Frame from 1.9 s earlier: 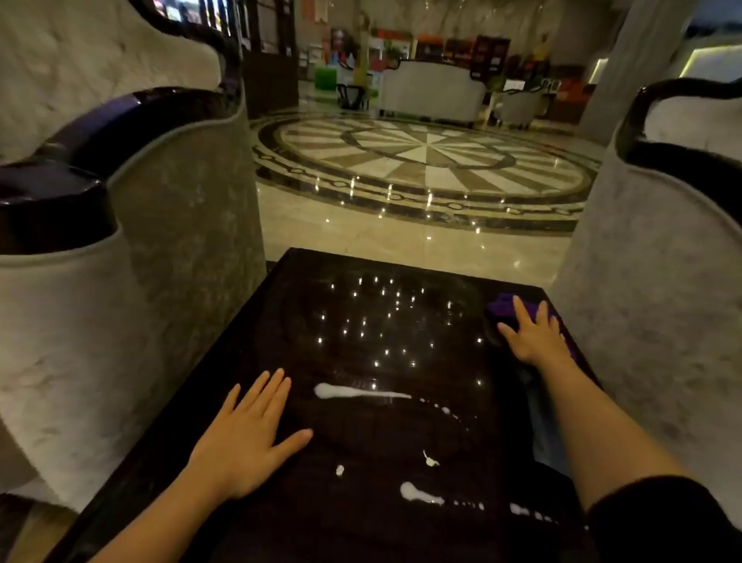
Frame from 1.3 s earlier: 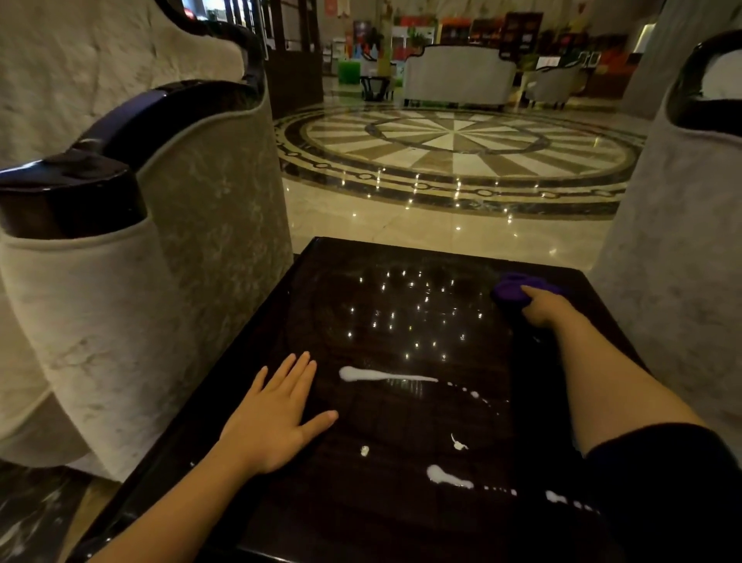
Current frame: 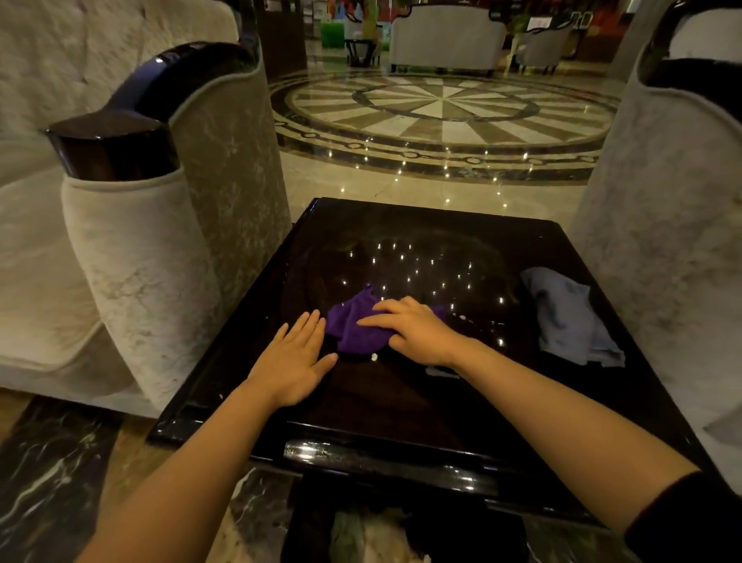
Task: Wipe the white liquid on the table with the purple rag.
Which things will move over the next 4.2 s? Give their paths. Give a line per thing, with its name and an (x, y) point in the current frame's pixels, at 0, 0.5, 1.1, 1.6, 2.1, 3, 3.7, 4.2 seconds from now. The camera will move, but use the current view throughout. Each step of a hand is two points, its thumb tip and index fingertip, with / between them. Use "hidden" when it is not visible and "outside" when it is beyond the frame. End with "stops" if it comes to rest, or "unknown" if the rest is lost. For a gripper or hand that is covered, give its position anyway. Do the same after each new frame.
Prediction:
purple rag: (371, 322) (389, 405) (443, 408) (444, 275) (441, 314) (409, 414) (552, 377) (435, 408)
left hand: (334, 351)/(322, 312) (340, 360)/(335, 325) (350, 368)/(334, 324) stops
right hand: (385, 331)/(355, 315) (404, 419)/(369, 390) (472, 407)/(425, 376) (462, 275)/(441, 256) (443, 327)/(429, 300) (425, 430)/(406, 378) (549, 377)/(544, 345) (414, 420)/(421, 382)

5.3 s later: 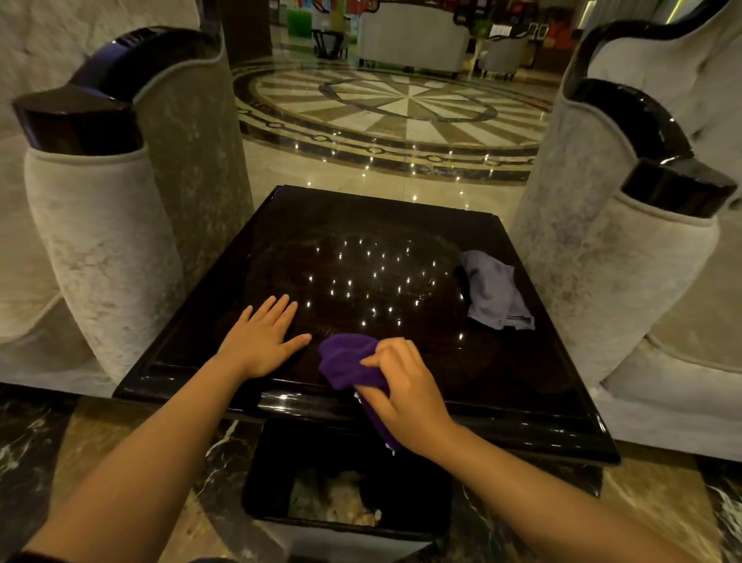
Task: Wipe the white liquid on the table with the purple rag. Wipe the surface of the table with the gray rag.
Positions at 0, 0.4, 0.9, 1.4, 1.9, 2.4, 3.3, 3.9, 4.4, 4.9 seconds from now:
purple rag: (359, 371) (352, 392) (351, 401) (360, 396) (420, 281) (483, 208) (467, 234) (476, 242) stops
gray rag: (496, 291) (496, 291) (496, 291) (496, 291) (496, 291) (496, 291) (496, 291) (483, 284) (464, 283) (380, 286)
left hand: (307, 334)/(293, 298) (307, 336)/(292, 298) (308, 334)/(294, 298) (308, 332)/(294, 296) (342, 301)/(333, 270) (345, 280)/(343, 257) (345, 279)/(343, 257) (331, 274)/(332, 252) (296, 306)/(297, 280) (296, 306)/(298, 281)
right hand: (355, 388)/(361, 366) (353, 427)/(352, 398) (355, 409)/(344, 376) (360, 400)/(356, 370) (426, 274)/(424, 256) (488, 199)/(489, 191) (470, 233)/(484, 216) (458, 285)/(484, 258) (444, 279)/(457, 255) (366, 287)/(356, 260)

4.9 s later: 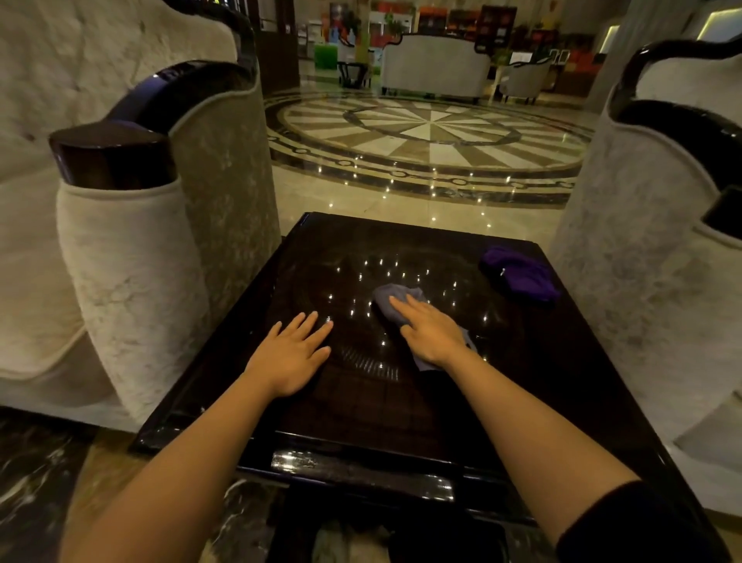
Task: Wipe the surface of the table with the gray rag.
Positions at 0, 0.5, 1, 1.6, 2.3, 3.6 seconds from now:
gray rag: (420, 325) (389, 394) (398, 458) (526, 338) (467, 370) (573, 352)
right hand: (403, 324)/(391, 294) (392, 412)/(354, 384) (409, 457)/(366, 446) (518, 335)/(519, 300) (451, 371)/(435, 336) (534, 342)/(557, 320)

